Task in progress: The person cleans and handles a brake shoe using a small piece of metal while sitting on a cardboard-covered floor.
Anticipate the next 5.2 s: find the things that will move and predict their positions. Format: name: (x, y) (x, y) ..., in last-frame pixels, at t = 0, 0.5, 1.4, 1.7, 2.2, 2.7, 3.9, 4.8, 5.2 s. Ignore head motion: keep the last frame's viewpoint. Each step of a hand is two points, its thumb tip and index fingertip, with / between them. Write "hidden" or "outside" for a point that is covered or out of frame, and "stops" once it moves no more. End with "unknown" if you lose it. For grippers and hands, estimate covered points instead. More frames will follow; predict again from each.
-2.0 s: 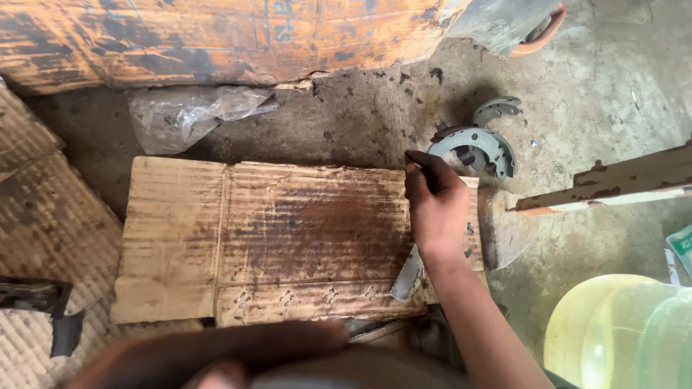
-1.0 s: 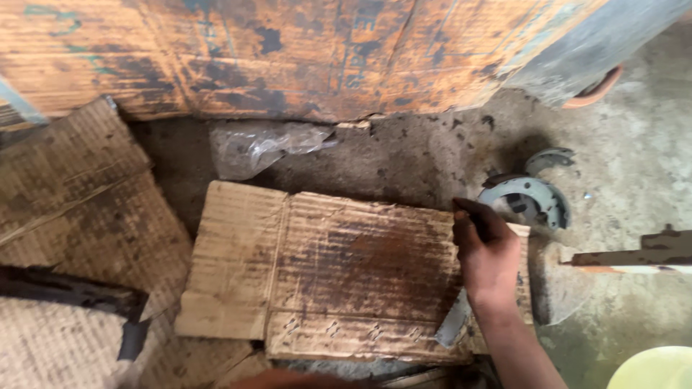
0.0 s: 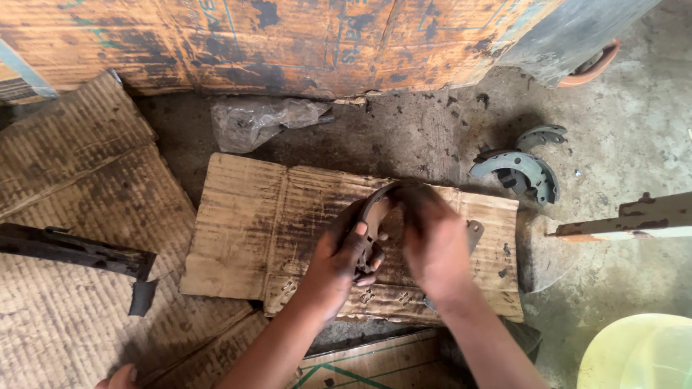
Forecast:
small dark scraping piece: (397, 196) (384, 207) (368, 226) (383, 213) (384, 214) (369, 234) (375, 225) (385, 211) (385, 205)
left hand: (364, 223)/(375, 201) (356, 219)/(380, 206) (355, 216)/(369, 201) (358, 220)/(372, 206) (354, 223)/(374, 216) (352, 223)/(371, 212) (364, 221)/(375, 200) (364, 228)/(373, 203) (354, 224)/(367, 208)
right hand: (408, 205)/(392, 193) (394, 217)/(384, 203) (371, 228)/(367, 219) (380, 220)/(381, 212) (378, 217)/(375, 217) (380, 229)/(372, 233) (373, 227)/(369, 226) (377, 215)/(375, 217) (378, 220)/(375, 215)

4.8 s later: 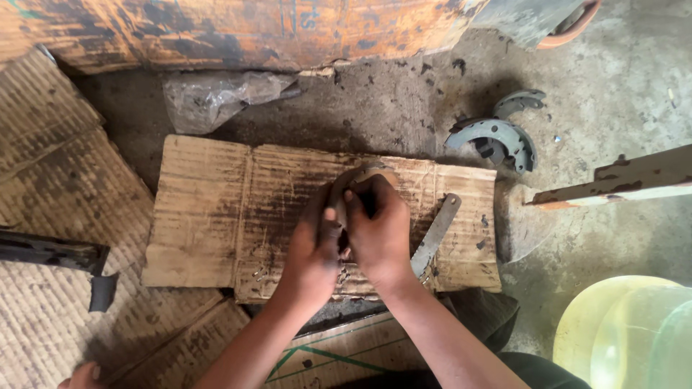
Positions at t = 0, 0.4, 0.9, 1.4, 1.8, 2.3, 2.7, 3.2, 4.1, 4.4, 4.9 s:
rusty curved brake shoe: (345, 187) (338, 196) (344, 188) (344, 188) (341, 193) (332, 189) (358, 191) (401, 191) (387, 182) (372, 197) (342, 184)
small dark scraping piece: (356, 189) (354, 183) (351, 207) (342, 207) (353, 192) (374, 171) (422, 167) hidden hidden hidden (417, 164)
left hand: (330, 208)/(342, 181) (322, 204)/(338, 187) (325, 200)/(347, 187) (326, 201)/(342, 197) (328, 206)/(345, 195) (312, 203)/(335, 187) (329, 211)/(349, 189) (265, 195)/(315, 169) (247, 177)/(272, 150) (331, 216)/(338, 190) (331, 208)/(339, 200)
right hand: (348, 194)/(345, 196) (348, 198)/(344, 194) (343, 210)/(334, 205) (337, 213)/(331, 213) (349, 200)/(344, 201) (370, 181)/(367, 179) (438, 151)/(416, 157) (485, 151)/(460, 174) (452, 146)/(442, 169) (457, 150)/(435, 171) (420, 156)/(410, 163)

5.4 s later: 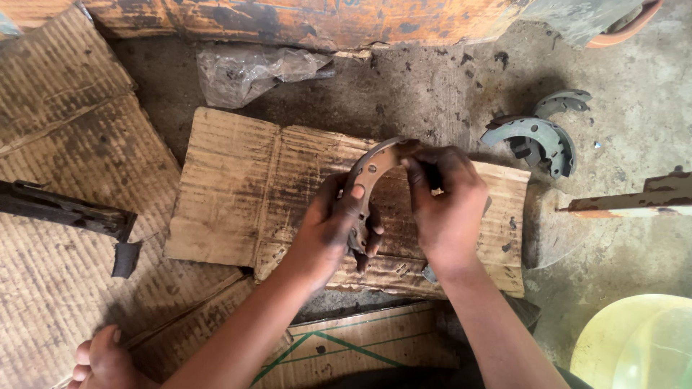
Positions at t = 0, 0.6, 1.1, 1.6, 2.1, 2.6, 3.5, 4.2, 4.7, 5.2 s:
small dark scraping piece: (407, 155) (369, 198) (391, 179) (411, 159) (387, 187) (376, 196) (410, 166) (464, 142) (445, 141) (416, 143)
left hand: (360, 186)/(371, 183) (354, 185)/(365, 162) (357, 186)/(372, 165) (367, 192)/(377, 168) (366, 196)/(375, 171) (375, 200)/(385, 175) (368, 200)/(373, 182) (331, 180)/(358, 169) (344, 185)/(356, 182) (352, 192)/(358, 184)
right hand: (409, 159)/(412, 154) (394, 204)/(376, 195) (393, 191)/(380, 183) (405, 188)/(395, 178) (398, 190)/(393, 180) (390, 202)/(384, 191) (403, 179)/(401, 177) (475, 146)/(464, 142) (452, 152)/(449, 144) (429, 163)/(425, 157)

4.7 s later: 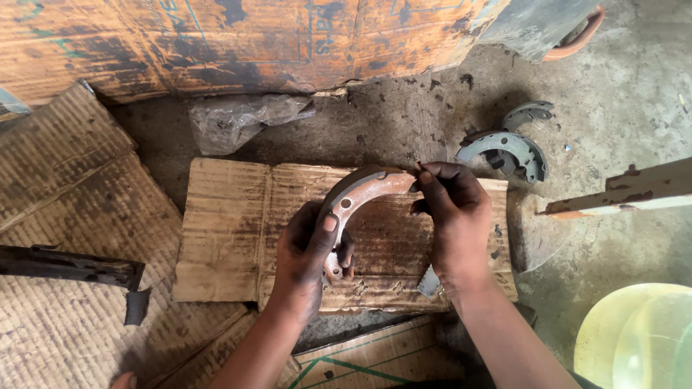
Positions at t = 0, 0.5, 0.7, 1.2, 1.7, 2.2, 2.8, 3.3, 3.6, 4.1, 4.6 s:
rusty curved brake shoe: (346, 199) (347, 199) (349, 199) (361, 200) (372, 203) (366, 212) (369, 218) (371, 213) (388, 211) (376, 214) (377, 220)
small dark scraping piece: (421, 168) (393, 174) (398, 177) (402, 184) (393, 197) (384, 210) (400, 182) (410, 176) (432, 176) (420, 180) (421, 182)
left hand: (331, 220)/(343, 215) (340, 225)/(345, 216) (344, 228)/(348, 216) (357, 238)/(355, 220) (364, 243)/(370, 220) (369, 240)/(375, 222) (374, 248)/(379, 229) (380, 248)/(375, 228) (390, 250)/(383, 237) (378, 248)/(380, 235) (385, 256)/(386, 246)
right hand: (428, 177)/(425, 170) (407, 191)/(403, 186) (400, 193)/(411, 185) (401, 194)/(397, 176) (386, 209)/(382, 186) (383, 196)/(392, 189) (402, 187)/(411, 175) (405, 182)/(401, 183) (443, 177)/(433, 189) (431, 180)/(418, 190) (427, 188)/(417, 204)

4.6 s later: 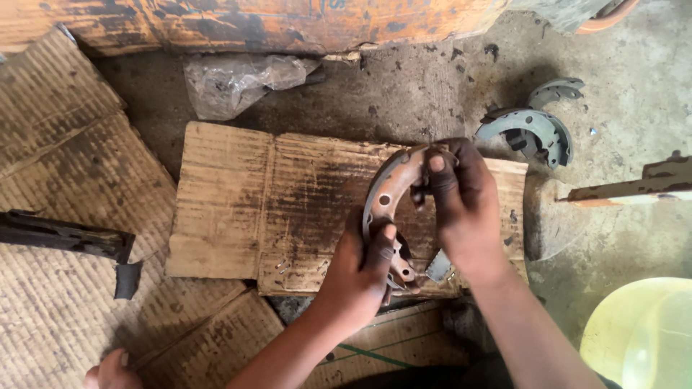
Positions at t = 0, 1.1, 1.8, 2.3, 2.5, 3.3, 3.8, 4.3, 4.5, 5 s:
rusty curved brake shoe: (384, 194) (386, 194) (407, 204) (398, 192) (410, 202) (359, 179) (374, 185) (374, 186) (389, 191) (399, 195)
small dark scraping piece: (438, 153) (436, 161) (462, 167) (447, 157) (465, 164) (441, 150) (435, 151) (428, 153) (446, 157) (461, 158)
left hand: (392, 233)/(391, 223) (389, 228)/(385, 219) (408, 246)/(407, 235) (392, 238)/(392, 222) (408, 247)/(403, 236) (365, 211)/(362, 207) (371, 217)/(372, 194) (374, 216)/(377, 209) (390, 226)/(382, 207) (400, 231)/(397, 211)
right hand: (444, 160)/(431, 179) (453, 159)/(435, 180) (479, 158)/(453, 188) (463, 155)/(447, 175) (494, 146)/(468, 163) (441, 158)/(439, 158) (430, 159)/(423, 170) (433, 152)/(422, 174) (456, 144)/(439, 171) (480, 140)/(459, 171)

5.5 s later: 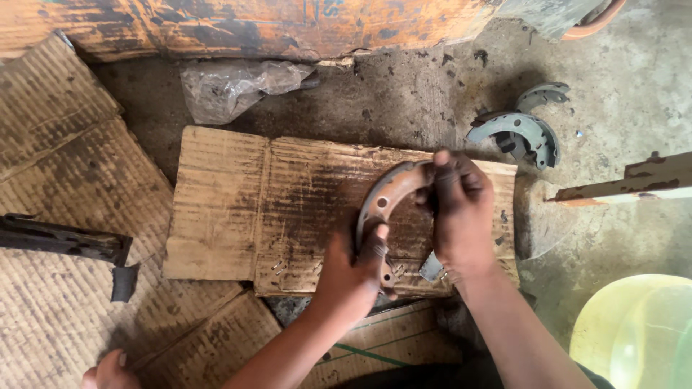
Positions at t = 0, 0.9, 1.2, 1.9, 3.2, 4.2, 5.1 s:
rusty curved brake shoe: (383, 198) (376, 199) (375, 196) (402, 202) (339, 172) (357, 189) (343, 198)
small dark scraping piece: (434, 165) (433, 171) (435, 166) (453, 175) (397, 158) (409, 168) (384, 176)
left hand: (385, 228)/(383, 215) (369, 223)/(375, 213) (351, 216)/(373, 209) (394, 233)/(390, 224) (324, 191)/(335, 193) (360, 224)/(362, 227) (334, 221)/(345, 218)
right hand: (452, 156)/(436, 183) (441, 170)/(428, 200) (453, 159)/(435, 190) (468, 160)/(441, 183) (407, 167)/(406, 158) (397, 174)/(400, 180) (377, 198)/(379, 205)

